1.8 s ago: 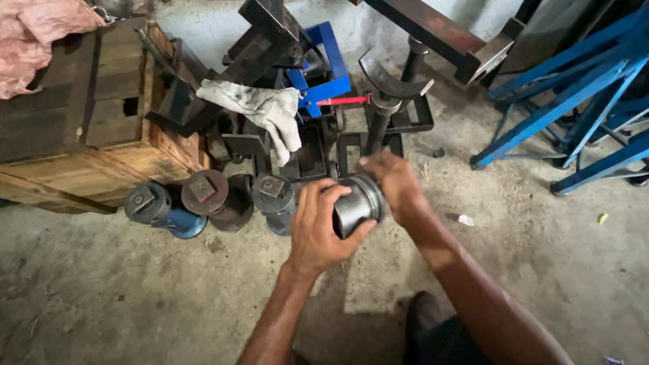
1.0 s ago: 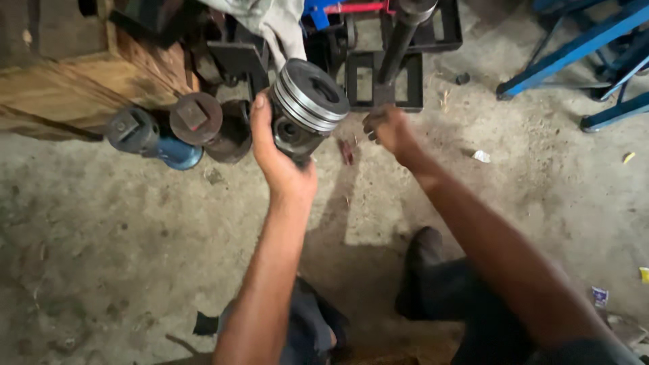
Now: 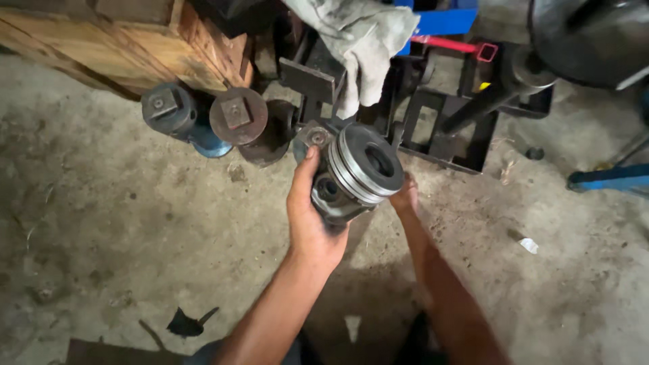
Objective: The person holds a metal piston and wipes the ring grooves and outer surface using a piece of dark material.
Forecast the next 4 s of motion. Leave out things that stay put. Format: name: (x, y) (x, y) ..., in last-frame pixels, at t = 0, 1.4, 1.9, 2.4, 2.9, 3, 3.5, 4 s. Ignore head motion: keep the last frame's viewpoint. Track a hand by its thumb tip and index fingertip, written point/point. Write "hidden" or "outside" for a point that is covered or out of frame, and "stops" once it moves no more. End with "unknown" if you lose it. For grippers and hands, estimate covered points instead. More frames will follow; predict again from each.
grooved metal piston: (357, 173) (332, 171) (326, 171) (330, 164) (345, 161) stops
dark reddish sandpaper piece: hidden (377, 166) (383, 169) (379, 164) (382, 157) (385, 153) hidden hidden
left hand: (307, 153)/(331, 143) (297, 174)/(336, 166) (296, 175)/(325, 168) (311, 173)/(321, 163) (326, 175)/(325, 165) (321, 174)/(324, 170) (340, 182)/(328, 165) (352, 180)/(322, 163)
right hand: (384, 176)/(389, 172) (381, 161)/(378, 153) (389, 167)/(382, 157) (379, 160)/(376, 155) (363, 163)/(369, 149) (367, 161)/(372, 145) (381, 154)/(375, 143) (360, 168)/(367, 155)

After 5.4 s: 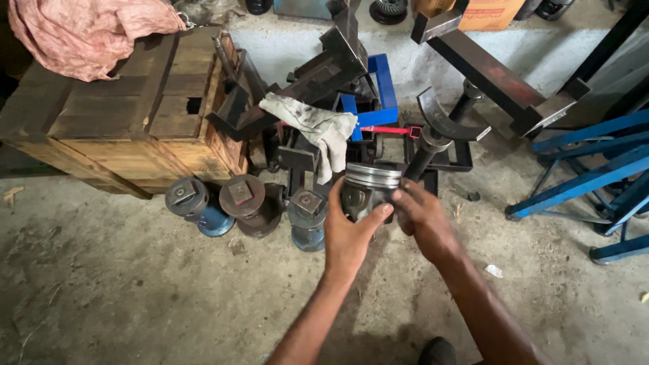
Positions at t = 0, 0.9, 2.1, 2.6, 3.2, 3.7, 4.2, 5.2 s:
grooved metal piston: (370, 191) (386, 189) (377, 178) (339, 180) (358, 192) (352, 199) (356, 203) (349, 208)
dark reddish sandpaper piece: hidden hidden hidden (382, 193) (397, 194) (390, 197) (401, 187) (380, 205)
left hand: (389, 210)/(352, 182) (362, 197)/(354, 180) (400, 217)/(338, 174) (318, 188)/(316, 168) (337, 193)/(331, 183) (337, 192)/(327, 182) (339, 191)/(335, 184) (341, 188)/(335, 184)
right hand: (397, 191)/(389, 187) (422, 186)/(404, 185) (404, 192)/(389, 186) (390, 198)/(383, 186) (393, 198)/(384, 197) (401, 185)/(387, 178) (412, 187)/(409, 179) (389, 214)/(376, 211)

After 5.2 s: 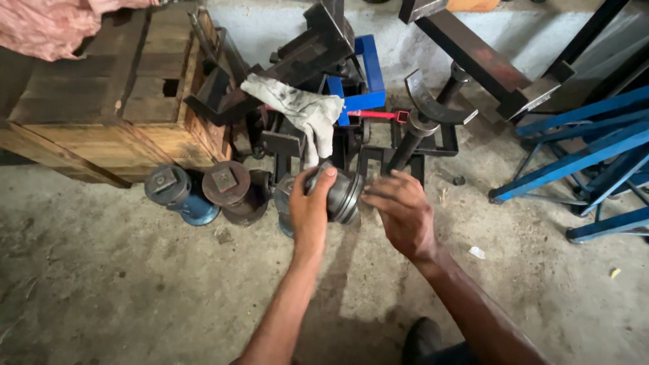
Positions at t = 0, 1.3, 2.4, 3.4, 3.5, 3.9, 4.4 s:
grooved metal piston: (337, 193) (338, 196) (344, 198) (343, 197) (343, 196) (349, 198) (335, 194)
dark reddish sandpaper piece: (369, 190) (372, 190) (374, 186) (373, 187) (373, 186) (379, 185) (359, 200)
right hand: (378, 198)/(365, 195) (384, 200)/(371, 192) (384, 184)/(372, 181) (378, 185)/(368, 183) (384, 189)/(370, 186) (383, 188)/(372, 179) (369, 201)/(359, 200)

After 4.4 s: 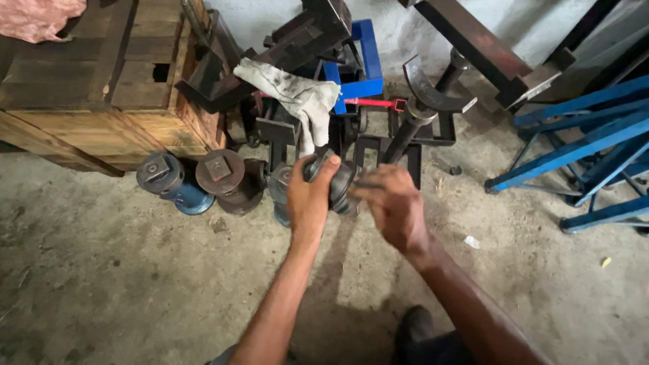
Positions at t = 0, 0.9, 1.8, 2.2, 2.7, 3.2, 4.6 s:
grooved metal piston: (333, 182) (341, 183) (334, 181) (335, 182) (339, 177) (334, 170) (347, 176)
dark reddish sandpaper piece: (357, 189) (374, 174) (370, 173) (366, 176) (389, 154) (375, 164) (386, 162)
left hand: (335, 159)/(316, 156) (333, 164)/(323, 157) (324, 158)/(322, 157) (320, 162)/(320, 162) (325, 162)/(316, 150) (332, 168)/(303, 147) (355, 180)/(314, 155)
right hand: (367, 189)/(357, 189) (377, 174)/(367, 172) (379, 179)/(368, 170) (390, 186)/(365, 177) (398, 159)/(392, 149) (380, 170)/(374, 167) (387, 168)/(386, 166)

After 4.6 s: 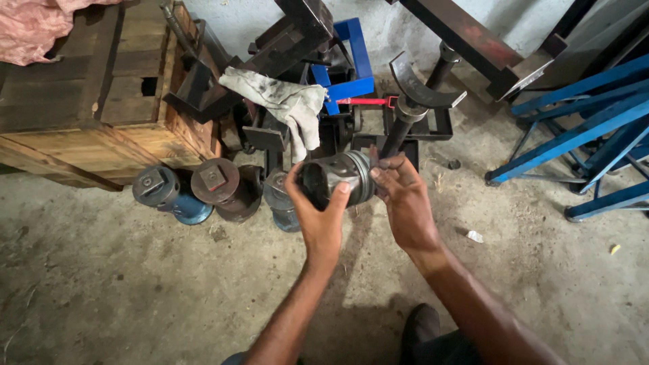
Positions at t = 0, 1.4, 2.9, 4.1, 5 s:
left hand: (344, 184)/(303, 162) (346, 184)/(308, 157) (357, 195)/(318, 155) (327, 173)/(311, 165) (337, 175)/(310, 167)
right hand: (376, 170)/(375, 168) (381, 170)/(381, 173) (392, 159)/(390, 166) (371, 174)/(372, 174) (374, 172)/(377, 173)

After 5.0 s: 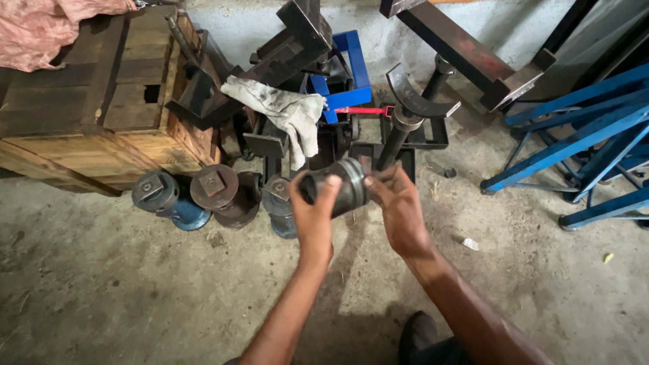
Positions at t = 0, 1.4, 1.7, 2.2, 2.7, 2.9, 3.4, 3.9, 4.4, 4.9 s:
grooved metal piston: (335, 188) (328, 182) (338, 186) (341, 189) (338, 191) (340, 190) (349, 192) (330, 182) (333, 186) (337, 188)
left hand: (335, 181)/(310, 173) (316, 177)/(302, 168) (338, 189)/(312, 175) (347, 188)/(313, 175) (330, 185)/(309, 180) (350, 198)/(313, 183) (369, 201)/(321, 177) (318, 179)/(302, 169) (316, 180)/(310, 175) (347, 195)/(312, 180)
right hand: (372, 179)/(374, 180) (364, 180)/(361, 182) (365, 179)/(363, 169) (370, 177)/(367, 175) (364, 182)/(364, 179) (368, 179)/(372, 180) (378, 174)/(378, 180) (374, 175)/(373, 174) (360, 180)/(357, 170) (364, 177)/(368, 174)

